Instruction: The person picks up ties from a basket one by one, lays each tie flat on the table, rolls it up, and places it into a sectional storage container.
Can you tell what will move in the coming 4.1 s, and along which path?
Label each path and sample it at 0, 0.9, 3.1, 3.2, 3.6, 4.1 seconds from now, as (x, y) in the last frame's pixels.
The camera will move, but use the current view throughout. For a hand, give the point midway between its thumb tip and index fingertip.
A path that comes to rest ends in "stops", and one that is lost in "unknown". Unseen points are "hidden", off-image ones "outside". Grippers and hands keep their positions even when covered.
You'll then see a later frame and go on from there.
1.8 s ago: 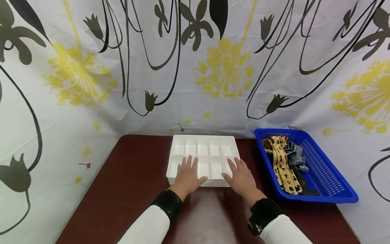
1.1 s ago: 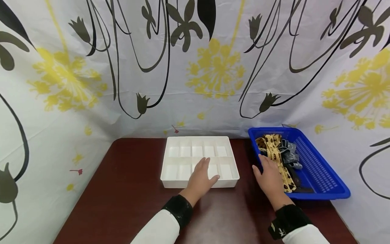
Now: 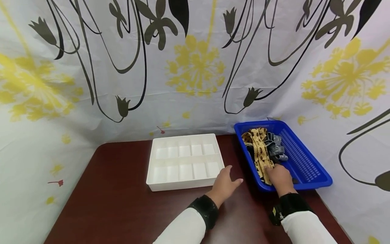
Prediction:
yellow tie with black insect print: (260, 152) (261, 153) hidden (269, 105) (253, 131) (222, 168)
left hand: (239, 174) (260, 180) unknown

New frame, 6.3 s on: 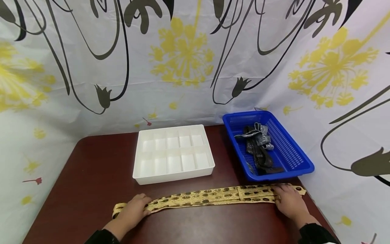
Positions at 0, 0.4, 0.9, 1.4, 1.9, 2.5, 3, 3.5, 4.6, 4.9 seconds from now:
left hand: (153, 209) (141, 212) (127, 215) unknown
right hand: (278, 195) (274, 195) (270, 195) (272, 193) (276, 191) (275, 190) (213, 197) (154, 206) (137, 211) (137, 206)

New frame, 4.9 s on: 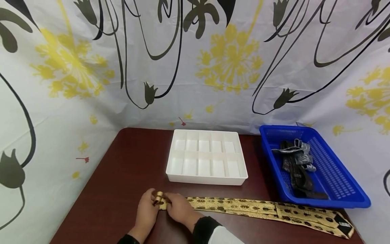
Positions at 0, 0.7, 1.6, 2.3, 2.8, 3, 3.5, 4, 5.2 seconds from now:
left hand: (157, 198) (164, 204) (162, 205) (166, 202) (178, 202) (180, 203) (177, 205) (176, 205) (182, 202)
right hand: (167, 200) (169, 200) (173, 202) (171, 204) (175, 204) (178, 205) (182, 204) stops

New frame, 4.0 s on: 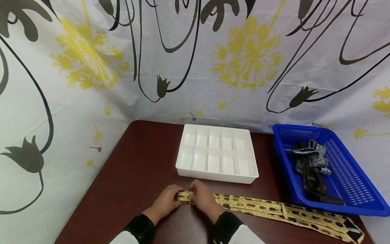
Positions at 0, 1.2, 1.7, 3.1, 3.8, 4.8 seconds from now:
left hand: (185, 199) (191, 196) (191, 200) (192, 200) (194, 201) (195, 198)

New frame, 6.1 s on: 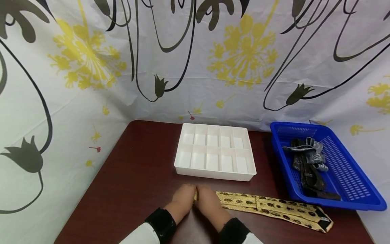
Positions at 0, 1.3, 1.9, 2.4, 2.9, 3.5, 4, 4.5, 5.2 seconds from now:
yellow tie with black insect print: (250, 203) (247, 202) (247, 202) (246, 202) (244, 202) (243, 202) (242, 202) stops

